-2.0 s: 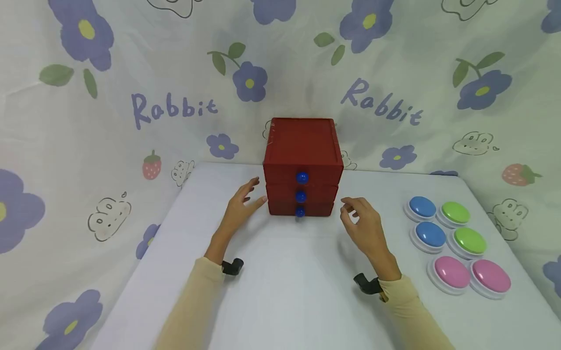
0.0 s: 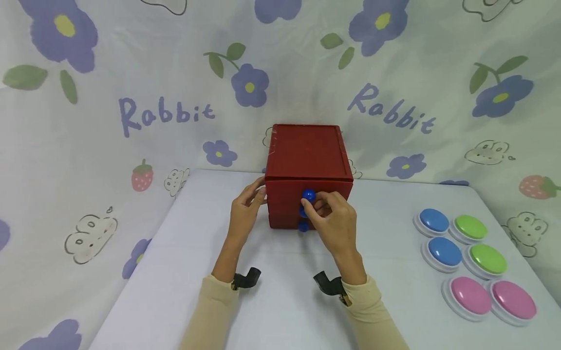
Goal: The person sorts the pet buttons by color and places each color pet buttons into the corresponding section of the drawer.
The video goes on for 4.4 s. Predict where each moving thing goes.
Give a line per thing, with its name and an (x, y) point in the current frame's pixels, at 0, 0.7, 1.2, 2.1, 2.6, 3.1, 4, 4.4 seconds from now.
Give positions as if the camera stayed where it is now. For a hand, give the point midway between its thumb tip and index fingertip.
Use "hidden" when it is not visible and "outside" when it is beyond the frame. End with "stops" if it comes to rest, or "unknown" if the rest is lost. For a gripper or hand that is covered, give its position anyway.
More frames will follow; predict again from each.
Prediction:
red drawer with blue knob: (309, 191) (309, 195) (309, 197) (309, 200) (309, 202) (308, 204) stops
right hand: (300, 203) (299, 212) (299, 215) (299, 222) (299, 229) (301, 231) (301, 235) (302, 237)

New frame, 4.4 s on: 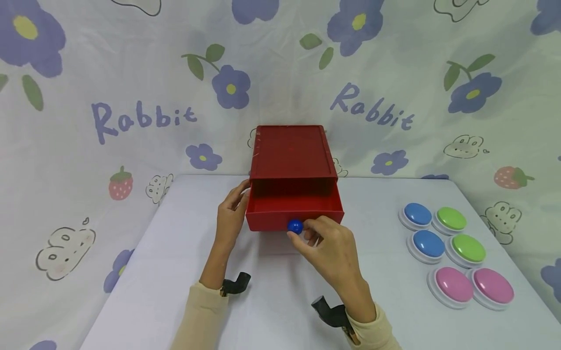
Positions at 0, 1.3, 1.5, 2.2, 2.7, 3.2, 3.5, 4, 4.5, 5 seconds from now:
red drawer with blue knob: (295, 208) (294, 215) (295, 217) (296, 222) stops
blue pet button: (428, 245) (428, 245) (428, 245) (428, 245) (428, 245) (429, 243) (430, 243) (420, 239) (406, 226) (381, 209)
right hand: (288, 238) (288, 252) (287, 255) (297, 267) (395, 239) (422, 243) (424, 247) (413, 241) (401, 230) (375, 213)

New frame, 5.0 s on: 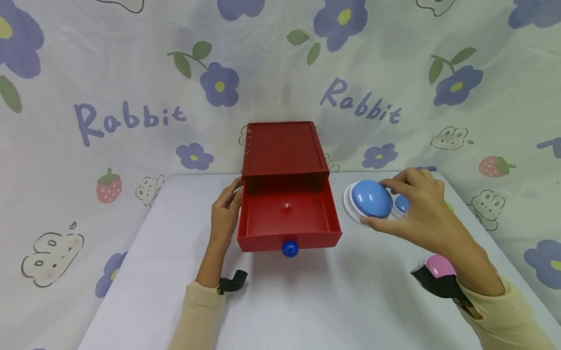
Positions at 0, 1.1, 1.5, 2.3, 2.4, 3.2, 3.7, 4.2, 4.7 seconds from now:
blue pet button: (370, 201) (277, 207) (267, 208) (268, 219) stops
right hand: (365, 206) (269, 209) (259, 211) (340, 183) (350, 186) (394, 199) (405, 206) (404, 211) (403, 212)

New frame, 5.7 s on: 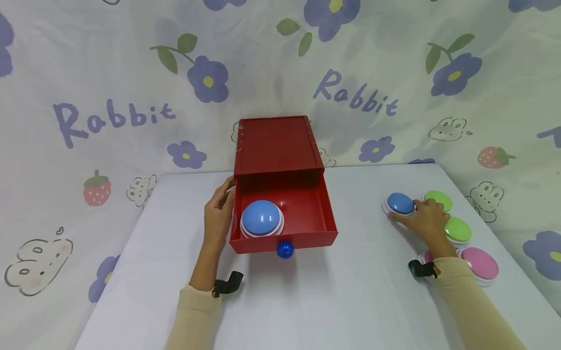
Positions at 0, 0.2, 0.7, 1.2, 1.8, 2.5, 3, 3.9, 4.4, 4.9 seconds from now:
blue pet button: (399, 204) (399, 205) (400, 205) (402, 207) (401, 204) (393, 200) (387, 199) (370, 199) (356, 198) (338, 200)
right hand: (397, 209) (395, 210) (398, 209) (399, 211) (399, 207) (392, 204) (386, 204) (369, 205) (356, 204) (341, 202)

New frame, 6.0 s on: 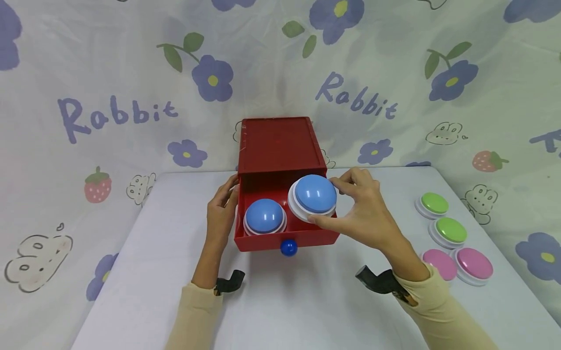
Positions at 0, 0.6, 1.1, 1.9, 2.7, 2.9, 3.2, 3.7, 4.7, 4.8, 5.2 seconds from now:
red drawer with blue knob: (287, 217) (287, 217) (287, 217) (286, 214) (285, 210) (285, 208) (285, 208) (284, 208) (284, 201) (284, 200) (283, 196)
right hand: (312, 201) (318, 199) (298, 253) (283, 255) (281, 245) (280, 242) (281, 240) (280, 240) (277, 223) (277, 221) (277, 215)

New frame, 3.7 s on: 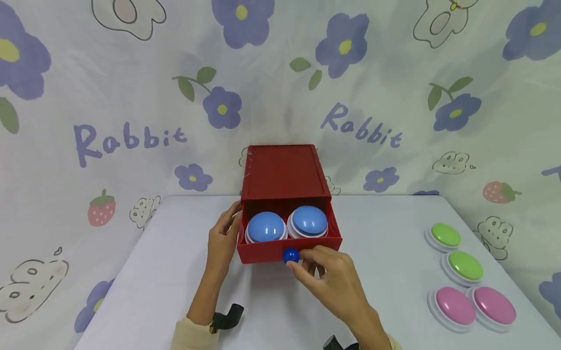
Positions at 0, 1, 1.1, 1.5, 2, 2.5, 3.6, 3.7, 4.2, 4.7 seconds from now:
red drawer with blue knob: (288, 233) (288, 226) (288, 225) (288, 220) (287, 216) (286, 211) stops
right hand: (284, 268) (281, 249) (281, 247) (281, 240) (280, 234) (280, 225) (275, 238) (275, 238) (278, 247) (280, 257)

